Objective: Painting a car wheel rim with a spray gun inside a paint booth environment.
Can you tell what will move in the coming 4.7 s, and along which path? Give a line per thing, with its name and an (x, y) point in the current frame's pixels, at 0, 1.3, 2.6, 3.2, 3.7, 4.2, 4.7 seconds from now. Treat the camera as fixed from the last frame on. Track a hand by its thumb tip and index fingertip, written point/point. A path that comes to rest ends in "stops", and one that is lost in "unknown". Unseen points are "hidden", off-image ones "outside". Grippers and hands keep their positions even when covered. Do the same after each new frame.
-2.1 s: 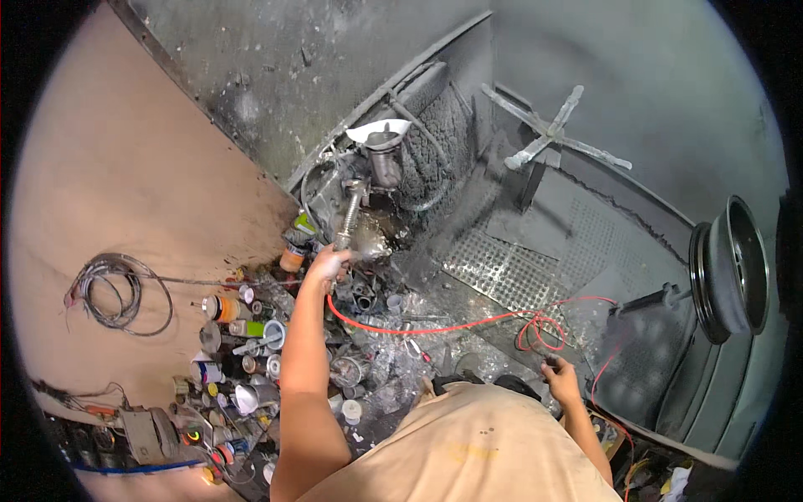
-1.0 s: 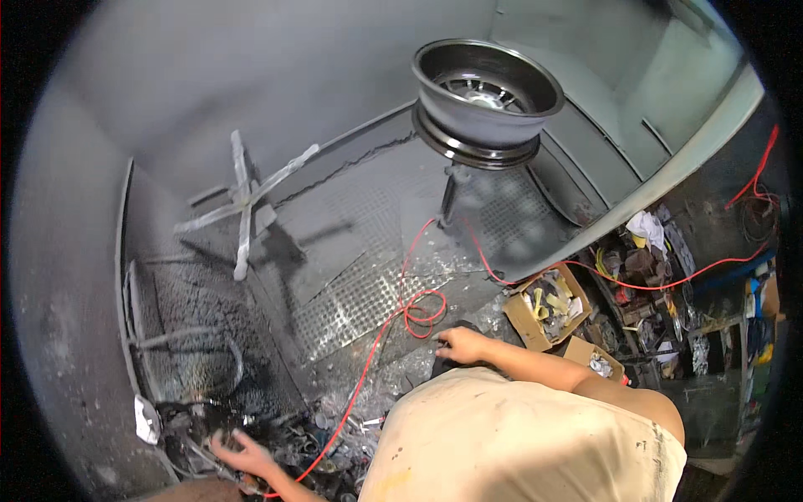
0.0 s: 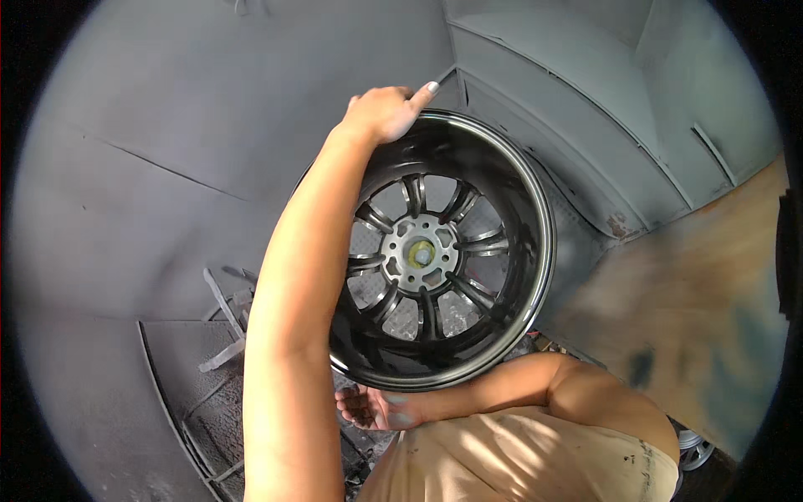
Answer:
metal spray gun with paint cup and white paper filter: outside outside outside outside outside (262, 464) (392, 388)
white spoked wheel rim with dark barrel: (422, 251) (419, 256) (457, 250) stops
left hand: (434, 91)/(408, 101) (251, 343)/(291, 315) (444, 391)/(437, 392) (355, 493)/(329, 479) outside outside (400, 465)/(403, 445)
right hand: (358, 380)/(336, 396) (472, 317)/(457, 324) (517, 327)/(512, 331) (322, 462)/(324, 479) (330, 478)/(338, 479) outside/(302, 480) (360, 428)/(364, 394)

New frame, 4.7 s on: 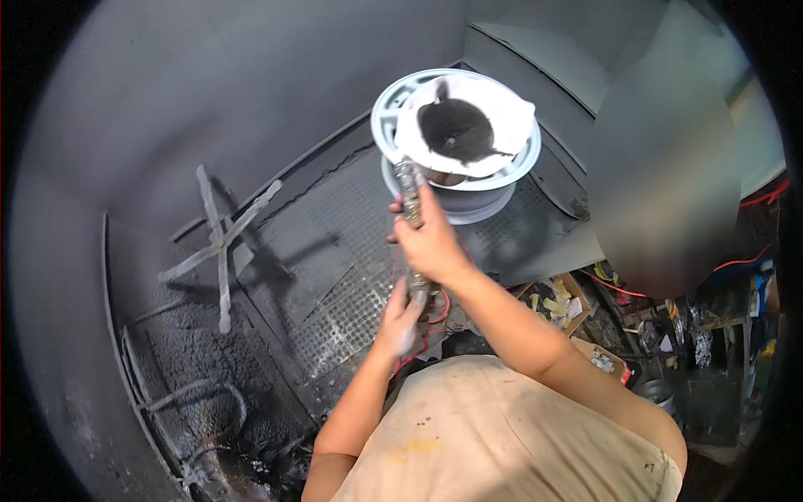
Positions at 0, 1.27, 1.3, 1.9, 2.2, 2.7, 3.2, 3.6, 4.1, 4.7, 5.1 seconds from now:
metal spray gun with paint cup and white paper filter: (433, 169) (526, 118) (523, 115) (449, 103) (540, 75) (551, 229) (544, 315) (535, 308) (595, 276) (542, 284) (570, 287)
left hand: (425, 293)/(423, 275) (459, 164)/(455, 137) (448, 155)/(443, 127) (393, 141)/(399, 111) (375, 144)/(373, 118) (515, 255)/(532, 240) (527, 347)/(542, 341) (514, 346)/(530, 336) (440, 345)/(468, 334) (425, 205)/(432, 177) (516, 309)/(542, 299)
right hand: (397, 218)/(406, 178) (509, 152)/(505, 152) (505, 148)/(502, 149) (428, 138)/(429, 136) (512, 113)/(523, 111) (511, 265)/(515, 247) (500, 353)/(501, 335) (494, 348)/(493, 332) (554, 303)/(566, 278) (506, 312)/(506, 294) (527, 308)/(535, 292)

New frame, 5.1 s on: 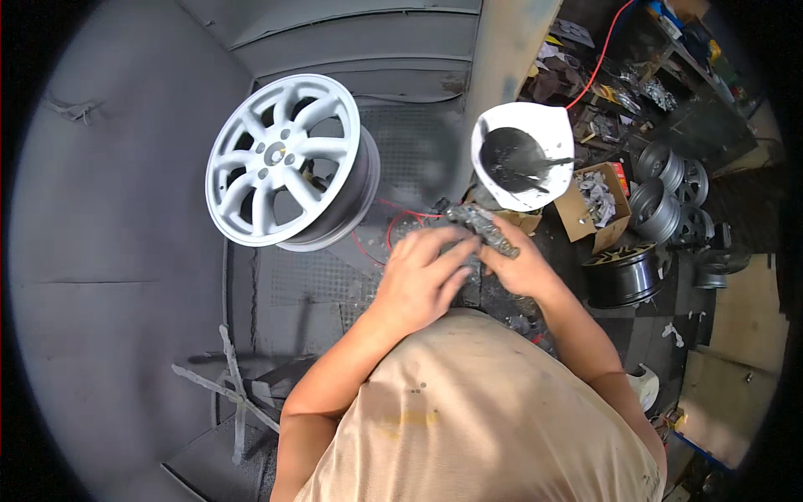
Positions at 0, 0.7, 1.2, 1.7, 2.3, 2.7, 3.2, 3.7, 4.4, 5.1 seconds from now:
metal spray gun with paint cup and white paper filter: (496, 195) (482, 229) (516, 157) (466, 204) (458, 212) (498, 159) (471, 175) (437, 221) (426, 218) (427, 221)
white spoked wheel rim with dark barrel: (289, 161) (289, 161) (282, 167) (283, 167) (283, 167) (282, 167) (280, 168) (281, 168) (275, 175) (279, 170)
left hand: (461, 270)/(474, 244) (483, 271)/(488, 254) (314, 248)/(289, 226) (304, 256)/(287, 233) (296, 263)/(283, 236) unknown
right hand: (475, 248)/(471, 223) (477, 280)/(468, 262) (496, 205)/(496, 184) (453, 257)/(446, 235) (447, 273)/(434, 246) (474, 212)/(472, 192) (459, 233)/(451, 206) (431, 289)/(412, 259) (421, 278)/(409, 252) (421, 271)/(417, 258)

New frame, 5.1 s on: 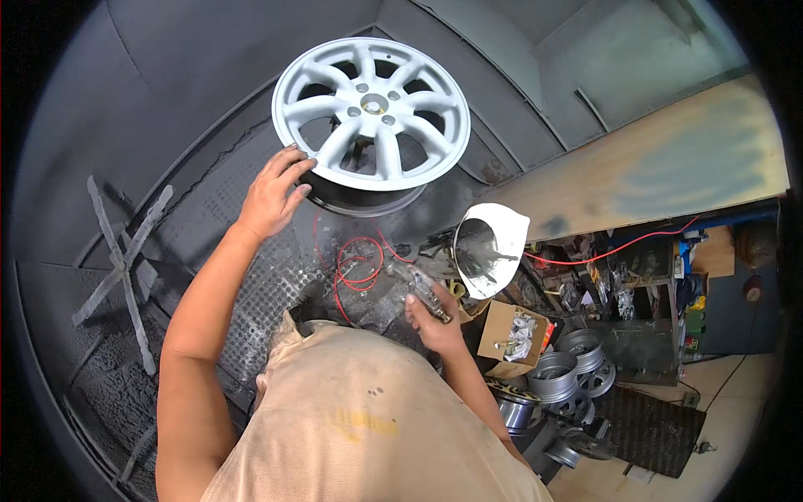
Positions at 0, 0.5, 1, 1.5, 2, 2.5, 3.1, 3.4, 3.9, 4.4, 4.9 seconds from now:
metal spray gun with paint cup and white paper filter: (445, 264) (464, 262) (492, 268) (468, 257) (458, 267) (514, 258) (523, 257) (466, 271) (544, 263) (486, 255) (455, 258)
left hand: (303, 189)/(311, 162) (301, 184)/(310, 159) (304, 154)/(306, 130) (304, 176)/(309, 154) (296, 174)/(305, 155) (296, 174)/(307, 154) (298, 174)/(308, 154) (295, 167)/(304, 150) (306, 159)/(314, 139) (304, 176)/(308, 150) (300, 176)/(306, 151)
right hand: (411, 295)/(412, 283) (429, 293)/(432, 281) (459, 291)/(464, 279) (433, 285)/(437, 267) (427, 296)/(427, 281) (475, 280)/(480, 266) (479, 283)/(485, 266) (424, 313)/(425, 280) (495, 286)/(502, 262) (446, 288)/(449, 266) (419, 292)/(417, 278)

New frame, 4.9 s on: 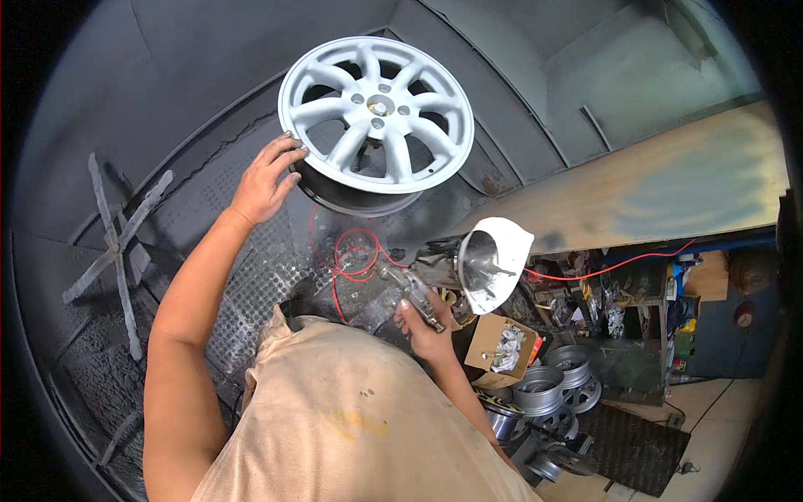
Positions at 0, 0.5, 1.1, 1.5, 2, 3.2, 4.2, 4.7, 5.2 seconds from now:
metal spray gun with paint cup and white paper filter: (443, 269) (476, 263) (481, 272) (447, 266) (470, 260) (515, 254) (450, 267) (448, 259) (489, 263)
left hand: (295, 176)/(303, 151) (297, 171)/(305, 151) (290, 133)/(295, 115) (321, 178)/(326, 156) (312, 170)/(323, 151) (308, 164)/(320, 146) (307, 175)/(310, 153) (304, 180)/(310, 153) (300, 177)/(308, 152)
right hand: (404, 300)/(403, 285) (443, 285)/(443, 286) (446, 292)/(449, 282) (412, 295)/(413, 275) (439, 285)/(444, 272) (475, 275)/(488, 255) (405, 304)/(408, 274) (409, 291)/(414, 273) (450, 283)/(458, 271)

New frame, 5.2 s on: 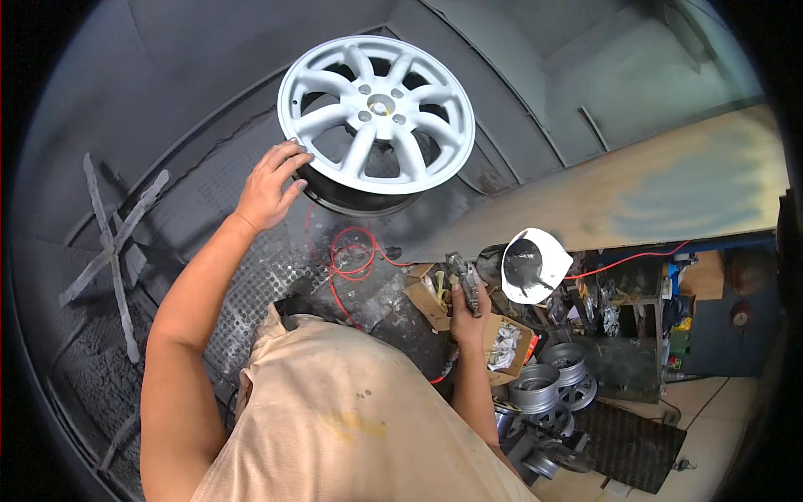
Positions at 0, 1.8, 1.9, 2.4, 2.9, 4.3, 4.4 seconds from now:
metal spray gun with paint cup and white paper filter: (492, 269) (510, 296) (470, 306) (549, 271) (563, 135) (553, 100) (547, 99)
left hand: (300, 183)/(308, 156) (291, 365)/(295, 371) (289, 369)/(292, 374) (309, 232)/(310, 241) (275, 150)/(289, 154) (327, 217)/(337, 219) (313, 213)/(322, 212)
right hand: (453, 289)/(460, 276) (478, 326)/(480, 301) (439, 350)/(434, 319) (516, 306)/(506, 272) (537, 170)/(528, 170) (537, 139)/(537, 132) (529, 140)/(523, 134)

